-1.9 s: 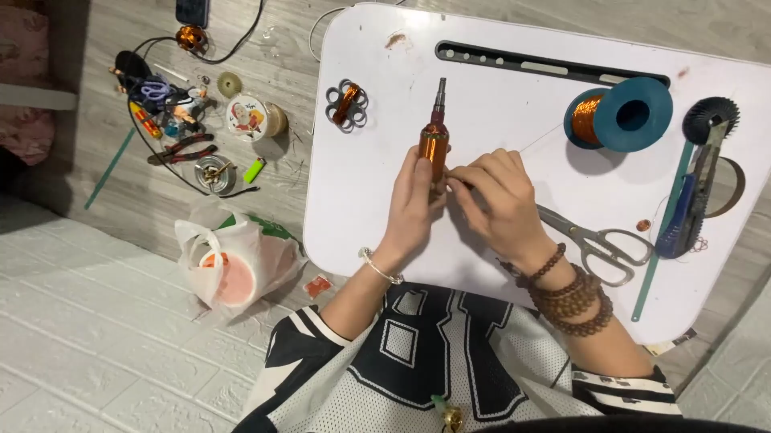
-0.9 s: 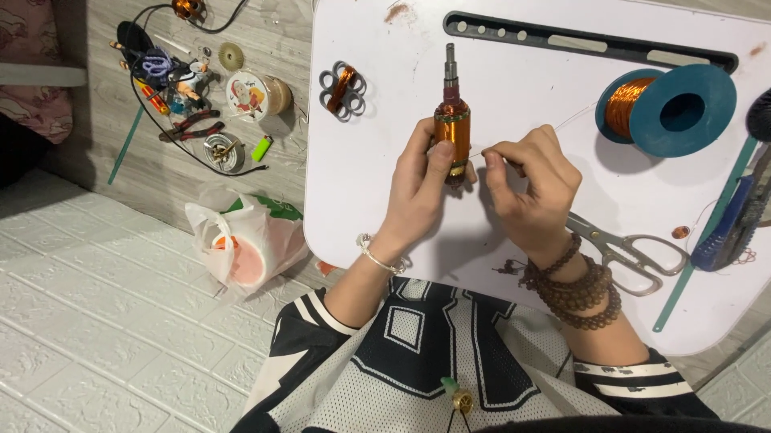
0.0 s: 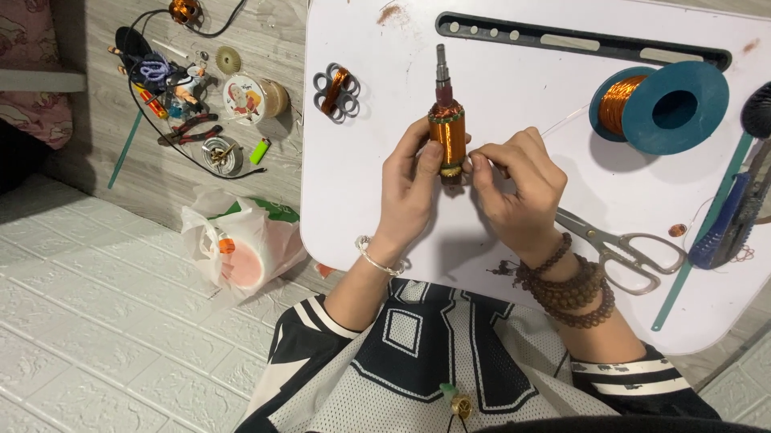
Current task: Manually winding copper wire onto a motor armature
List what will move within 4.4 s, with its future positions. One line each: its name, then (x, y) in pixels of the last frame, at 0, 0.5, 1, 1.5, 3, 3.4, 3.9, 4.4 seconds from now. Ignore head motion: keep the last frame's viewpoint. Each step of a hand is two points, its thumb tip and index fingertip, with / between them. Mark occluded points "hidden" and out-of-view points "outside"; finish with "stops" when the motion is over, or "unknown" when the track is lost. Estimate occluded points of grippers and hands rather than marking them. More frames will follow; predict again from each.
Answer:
left hand: (439, 147)/(453, 119) (452, 166)/(456, 116) (454, 160)/(459, 116) (436, 142)/(458, 116) (451, 146)/(443, 113) (438, 137)/(463, 120) (459, 140)/(462, 122) (446, 134)/(468, 115)
right hand: (475, 149)/(471, 158) (476, 150)/(472, 160) (473, 151)/(471, 159) (474, 150)/(473, 161) (477, 145)/(480, 152) (484, 142)/(485, 151) stops

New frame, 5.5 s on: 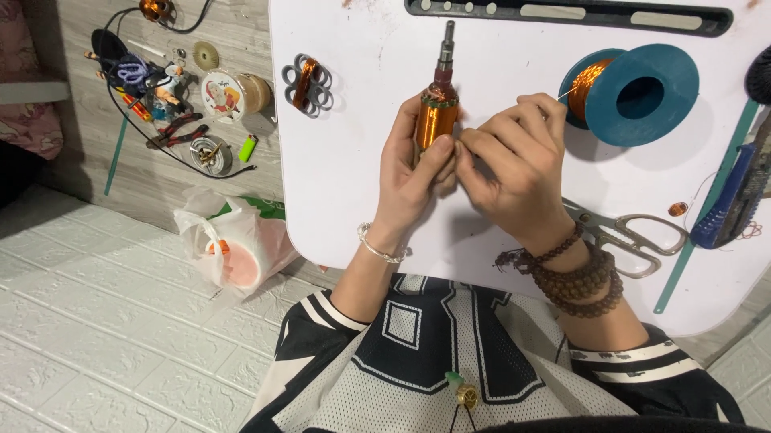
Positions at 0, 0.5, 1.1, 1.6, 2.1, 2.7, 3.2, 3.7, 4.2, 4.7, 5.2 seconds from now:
copper-wound motor armature: (438, 112) (436, 103) (444, 105) (439, 115) (440, 115) (430, 101) (409, 89) (252, 88) (175, 156) (346, 162) (403, 168)
teal spool of copper wire: (630, 94) (630, 94) (630, 94) (630, 94) (630, 94) (630, 94) (611, 108) (646, 117) (675, 123) (695, 111) (695, 111)
small wooden stick: hidden hidden hidden hidden hidden (451, 129) (441, 131) (313, 118) (244, 200) (386, 234) hidden
left hand: (448, 138)/(445, 99) (433, 130)/(438, 100) (424, 138)/(446, 91) (433, 151)/(431, 101) (432, 153)/(434, 100) (429, 131)/(440, 90) (402, 118)/(424, 102) (261, 123)/(275, 93) (180, 188)/(205, 160) (345, 208)/(352, 145) (383, 230)/(413, 150)
right hand: (459, 134)/(466, 143) (456, 130)/(463, 136) (465, 130)/(469, 139) (466, 133)/(473, 145) (466, 135)/(474, 142) (464, 127)/(464, 129) (571, 133)/(613, 111) (661, 109)/(664, 116) (706, 93)/(718, 115) (382, 234)/(383, 223) (431, 219)/(436, 227)

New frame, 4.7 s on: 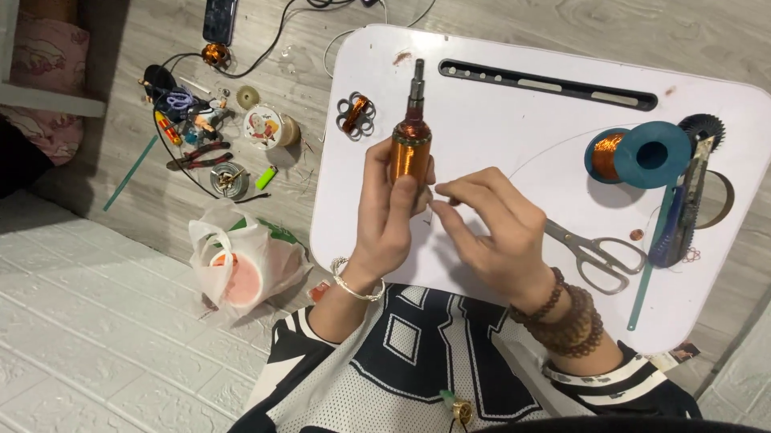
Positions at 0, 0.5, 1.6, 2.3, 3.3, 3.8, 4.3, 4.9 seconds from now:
copper-wound motor armature: (411, 147) (451, 156) (457, 147) (468, 151) (476, 158) (478, 157) (478, 157) (484, 149)
left hand: (407, 178)/(414, 138) (436, 195)/(454, 150) (452, 175)/(457, 141) (453, 179)/(473, 141) (463, 201)/(486, 142) (472, 204)/(492, 134) (482, 202)/(496, 141) (458, 163)/(482, 133)
right hand: (435, 197)/(438, 188) (472, 189)/(475, 197) (499, 175)/(500, 181) (494, 165)/(494, 174) (492, 171)/(492, 180) (493, 171)/(494, 181) (492, 172)/(493, 182) (493, 168)/(494, 174)

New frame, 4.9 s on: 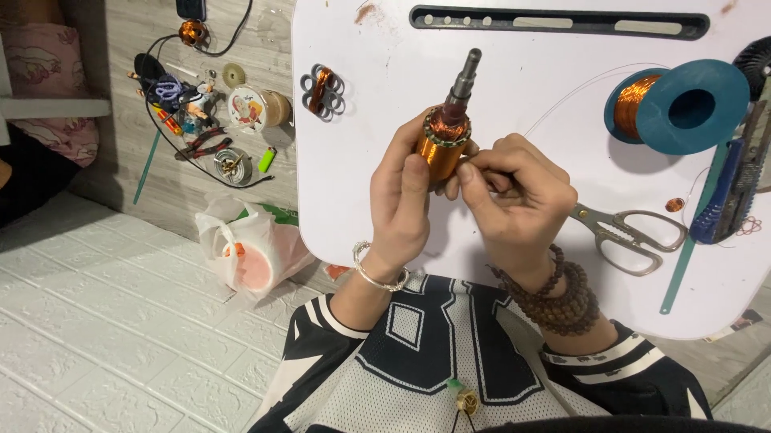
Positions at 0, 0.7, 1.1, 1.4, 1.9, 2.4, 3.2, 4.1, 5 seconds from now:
left hand: (409, 160)/(444, 114) (423, 150)/(451, 109) (444, 174)/(444, 110) (440, 176)/(444, 112) (430, 153)/(460, 114) (441, 170)/(446, 107) (435, 158)/(457, 112) (434, 164)/(447, 113) (449, 171)/(450, 113)

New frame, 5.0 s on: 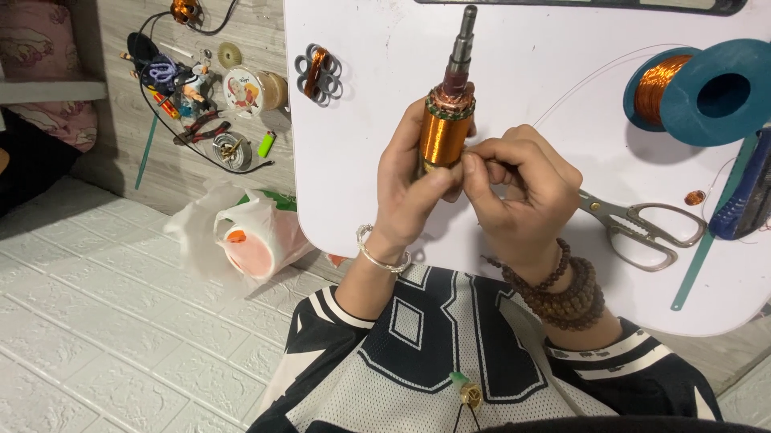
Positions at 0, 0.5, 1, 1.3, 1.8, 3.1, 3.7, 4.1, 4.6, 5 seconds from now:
copper-wound motor armature: (447, 120) (455, 117) (445, 119) (447, 118) (449, 119) (452, 111) (434, 125) (436, 130) stops
left hand: (453, 167)/(455, 101) (427, 141)/(445, 92) (459, 161)/(454, 105) (449, 165)/(458, 103) (449, 164)/(458, 107) (436, 140)/(440, 85) (444, 165)/(437, 87) (444, 171)/(446, 89) (440, 179)/(436, 95) (442, 177)/(434, 95)
right hand: (473, 151)/(475, 154) (474, 146)/(477, 153) (471, 147)/(474, 151) (474, 144)/(477, 148) (473, 144)/(477, 149) (485, 139)/(488, 143) (478, 147)/(482, 150) (479, 152)/(481, 157) (468, 157)/(471, 162) (461, 168)/(467, 163)

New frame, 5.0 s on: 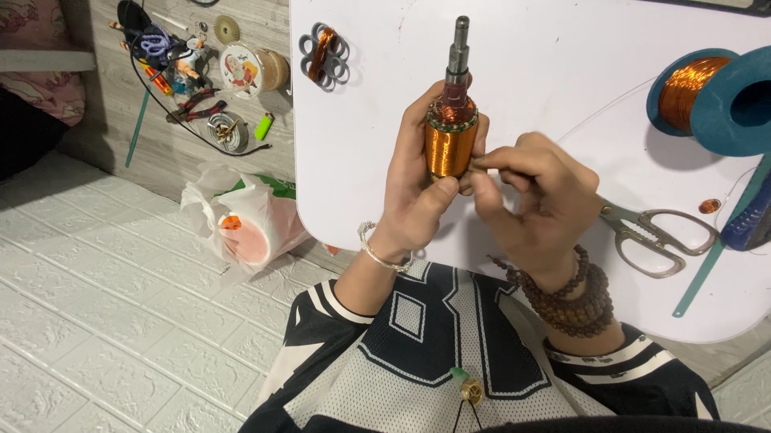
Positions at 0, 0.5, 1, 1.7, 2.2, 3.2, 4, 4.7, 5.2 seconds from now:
copper-wound motor armature: (452, 130) (453, 130) (460, 125) (465, 121) (466, 128) (465, 122) (479, 114) (478, 114) (483, 118)
small wooden stick: (481, 165) (499, 174) (508, 167) (508, 167) (511, 169) (514, 161) stops
left hand: (459, 176)/(453, 87) (455, 179)/(460, 88) (453, 153)/(465, 86) (455, 168)/(456, 85) (455, 177)/(455, 87) (454, 171)/(457, 90) (451, 163)/(462, 92) (449, 161)/(460, 92) (450, 163)/(465, 97)
right hand: (478, 168)/(486, 163) (479, 170)/(484, 171) (480, 157)/(485, 160) (484, 157)/(489, 160) (485, 162)/(490, 164) (493, 153)/(498, 157) (487, 155)/(495, 155) (490, 151)/(497, 152) (493, 151)/(500, 152)

